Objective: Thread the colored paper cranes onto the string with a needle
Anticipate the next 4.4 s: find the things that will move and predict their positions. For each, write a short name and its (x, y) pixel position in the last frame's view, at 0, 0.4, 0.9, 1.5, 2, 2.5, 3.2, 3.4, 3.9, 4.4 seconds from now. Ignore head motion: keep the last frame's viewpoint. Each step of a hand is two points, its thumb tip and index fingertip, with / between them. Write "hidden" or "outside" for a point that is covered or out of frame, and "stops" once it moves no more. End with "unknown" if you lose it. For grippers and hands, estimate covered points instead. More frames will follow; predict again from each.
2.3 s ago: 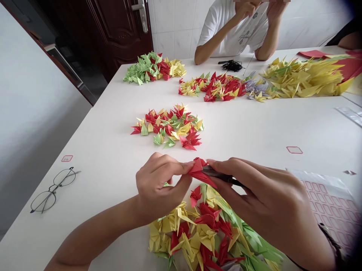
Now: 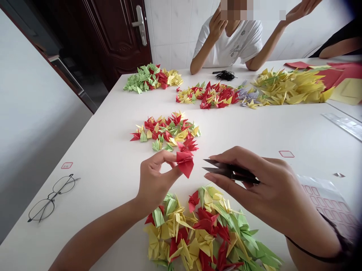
red paper crane: (185, 162) (173, 144) (159, 143) stops
black thread snips: (231, 172) (228, 136) (201, 149) (204, 148) (202, 149) (201, 148) (203, 155) (204, 152) stops
green paper crane: hidden (162, 194) (162, 194) (162, 194) (162, 194) (162, 194) (162, 194) (162, 194) (164, 195) (164, 178)
left hand: (187, 165)/(187, 162) (178, 153)/(176, 152) (168, 144)/(170, 152) (181, 160)/(180, 162) (187, 168)/(188, 165) (185, 167)/(186, 167) (185, 167)/(187, 167) (185, 172)/(185, 172) (161, 201)/(175, 192) (166, 186)/(175, 173)
right hand: (208, 173)/(212, 167) (210, 139)/(217, 136) (195, 150)/(197, 153) (198, 147)/(197, 147) (197, 148)/(195, 146) (196, 148)/(194, 146) (199, 151)/(192, 151) (199, 149)/(194, 149) stops

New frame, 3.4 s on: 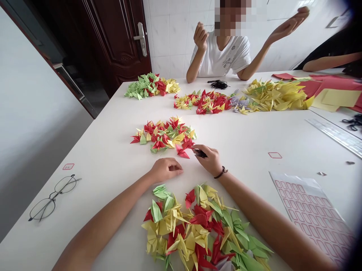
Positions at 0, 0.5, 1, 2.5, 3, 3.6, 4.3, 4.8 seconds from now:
black thread snips: (200, 153) (200, 153) (200, 153) (189, 163) (188, 172) (189, 164) (187, 162) (187, 162)
green paper crane: (161, 192) (163, 193) (162, 177) (177, 159) (174, 158) (174, 159) (171, 158) (174, 160)
left hand: (182, 172)/(183, 172) (159, 198)/(173, 190) (164, 184)/(173, 173) (178, 162)/(178, 159) (175, 159)/(173, 159) (177, 160)/(175, 160) (172, 157)/(173, 156) (172, 159)/(175, 158)
right hand: (195, 151)/(190, 150) (196, 151)/(192, 150) (195, 151)/(192, 150) (186, 160)/(180, 162) (182, 166)/(176, 166) (181, 162)/(178, 158) (179, 164)/(183, 163) (180, 165)/(180, 162)

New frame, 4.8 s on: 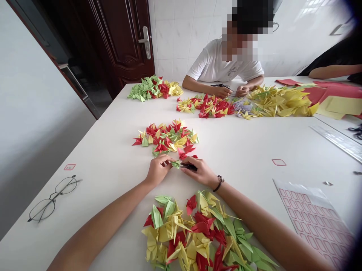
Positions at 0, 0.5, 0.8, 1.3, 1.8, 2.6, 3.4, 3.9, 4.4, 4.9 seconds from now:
green paper crane: (176, 164) (176, 165) (176, 165) (176, 164) (176, 165) (176, 165) (178, 163) (176, 161) (169, 155) (172, 161)
left hand: (174, 163)/(177, 162) (175, 164)/(177, 163) (175, 164)/(177, 163) (175, 165)/(177, 163) (175, 164)/(177, 163) (176, 164)/(177, 164) (180, 167)/(178, 167) (178, 165)/(176, 164) (172, 160)/(168, 160) (175, 165)/(166, 165)

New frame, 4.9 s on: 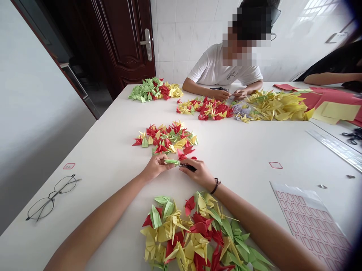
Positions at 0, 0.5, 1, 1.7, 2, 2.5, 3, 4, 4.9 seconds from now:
black thread snips: (188, 167) (189, 167) (190, 165) (189, 165) (189, 165) (189, 166) (189, 165) (189, 165) (174, 143)
green paper crane: (172, 162) (172, 161) (171, 157) (168, 157) (169, 155) (170, 157) stops
left hand: (175, 165)/(166, 165) (176, 166)/(168, 165) (173, 159)/(171, 155) (170, 161)/(173, 157) (171, 163)/(175, 163) (174, 170)/(178, 172) (179, 182)/(178, 180) (165, 207)/(170, 200) (168, 203)/(170, 197)
right hand: (180, 168)/(179, 165) (181, 167)/(180, 166) (181, 165)/(181, 161) (181, 165)/(181, 162) (181, 166)/(181, 162) (180, 166)/(180, 163) (180, 166)/(180, 162) (181, 166)/(182, 162) (172, 146)/(174, 149)

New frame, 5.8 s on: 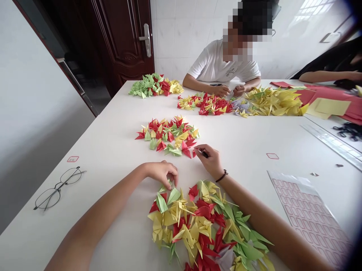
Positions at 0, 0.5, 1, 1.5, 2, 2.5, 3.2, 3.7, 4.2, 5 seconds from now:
black thread snips: (204, 154) (204, 155) (203, 154) (200, 154) (207, 148) (201, 156) (195, 161) (195, 161) (194, 163) (197, 160)
green paper crane: (169, 184) (173, 178) (176, 175) (172, 178) (181, 171) (182, 159) (181, 159) (182, 160) (181, 163) (189, 169)
left hand: (171, 191)/(175, 188) (171, 187)/(183, 175) (176, 180)/(182, 175) (169, 185)/(183, 175) (180, 175)/(183, 169) (184, 164)/(182, 157) (182, 166)/(183, 153) (180, 165)/(184, 154) (179, 171)/(185, 156) (186, 172)/(184, 162)
right hand: (196, 151)/(195, 150) (196, 152)/(195, 152) (195, 152)/(194, 152) (195, 153)/(192, 152) (202, 147)/(200, 148) (195, 154)/(192, 153) (191, 162)/(185, 159) (190, 161)/(185, 159) (190, 162)/(183, 160) (190, 160)/(186, 158)

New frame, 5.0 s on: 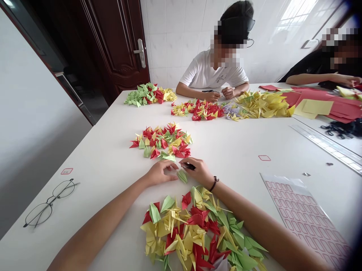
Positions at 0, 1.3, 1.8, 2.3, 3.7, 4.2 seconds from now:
green paper crane: (182, 175) (179, 168) (178, 167) (179, 165) (171, 158) (173, 159)
left hand: (179, 179)/(177, 169) (177, 169)/(181, 160) (178, 168)/(179, 158) (181, 171)/(179, 159) (172, 158)/(174, 163) (172, 159)/(173, 162)
right hand: (183, 167)/(179, 165) (184, 167)/(179, 162) (184, 169)/(178, 166) (181, 165)/(180, 164) (184, 164)/(186, 161) (182, 166)/(181, 166)

